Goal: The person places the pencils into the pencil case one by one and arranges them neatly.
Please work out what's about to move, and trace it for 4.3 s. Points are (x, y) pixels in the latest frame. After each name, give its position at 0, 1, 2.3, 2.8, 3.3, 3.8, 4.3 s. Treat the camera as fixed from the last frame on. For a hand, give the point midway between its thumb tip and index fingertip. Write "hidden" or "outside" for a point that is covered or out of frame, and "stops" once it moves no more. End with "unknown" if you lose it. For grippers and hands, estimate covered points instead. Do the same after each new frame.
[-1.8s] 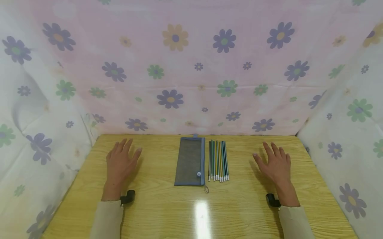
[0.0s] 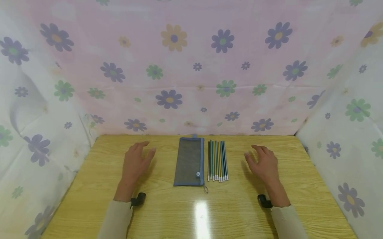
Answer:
left hand: (148, 146) (168, 148) (196, 154) (199, 155) stops
right hand: (245, 150) (236, 150) (225, 149) (223, 149) (224, 155) (223, 157) (224, 161)

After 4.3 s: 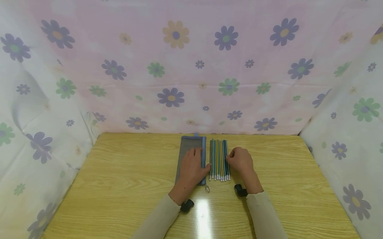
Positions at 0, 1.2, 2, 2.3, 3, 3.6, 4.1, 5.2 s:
blue striped pencil: (227, 159) (228, 159) (229, 160) (229, 160) (225, 158) (221, 158) (217, 157) (208, 160)
right hand: (226, 160) (225, 161) (224, 161) (224, 161) (220, 159) (217, 158) (214, 158) (205, 160)

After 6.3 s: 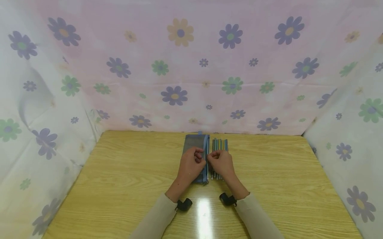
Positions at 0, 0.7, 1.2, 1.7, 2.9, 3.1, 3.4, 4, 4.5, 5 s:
right hand: (205, 157) (203, 157) (205, 155) (212, 153) (224, 152) (225, 153) (225, 154) (225, 156) (225, 160) (226, 160)

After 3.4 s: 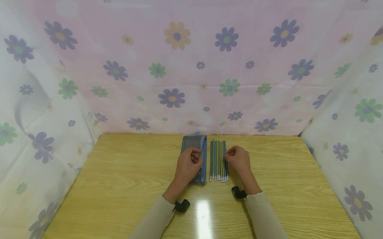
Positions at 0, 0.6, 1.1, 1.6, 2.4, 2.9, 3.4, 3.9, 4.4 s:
dark blue striped pencil: (226, 161) (226, 160) (228, 160) (228, 160) (228, 161) (227, 160) (225, 159) (222, 158) (219, 158)
right hand: (223, 155) (223, 157) (223, 161) (224, 161) (224, 161) (223, 161) (221, 161) (219, 161) (216, 160)

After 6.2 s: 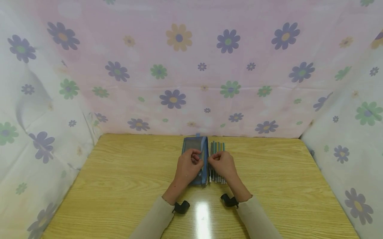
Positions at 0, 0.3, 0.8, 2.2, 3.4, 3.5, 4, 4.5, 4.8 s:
right hand: (205, 160) (204, 159) (202, 157) (206, 157) (219, 153) (219, 153) (221, 155) (222, 157) (222, 158)

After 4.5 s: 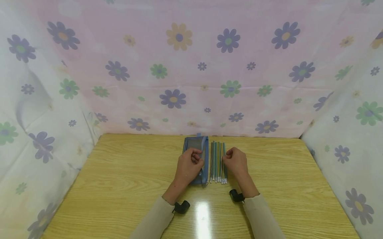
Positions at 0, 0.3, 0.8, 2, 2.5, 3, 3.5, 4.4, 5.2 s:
teal striped pencil: (225, 162) (226, 162) (227, 162) (227, 162) (226, 162) (224, 160) (221, 160) (212, 159) (208, 159)
right hand: (222, 157) (222, 158) (222, 161) (222, 164) (222, 163) (220, 161) (216, 160) (209, 159) (205, 156)

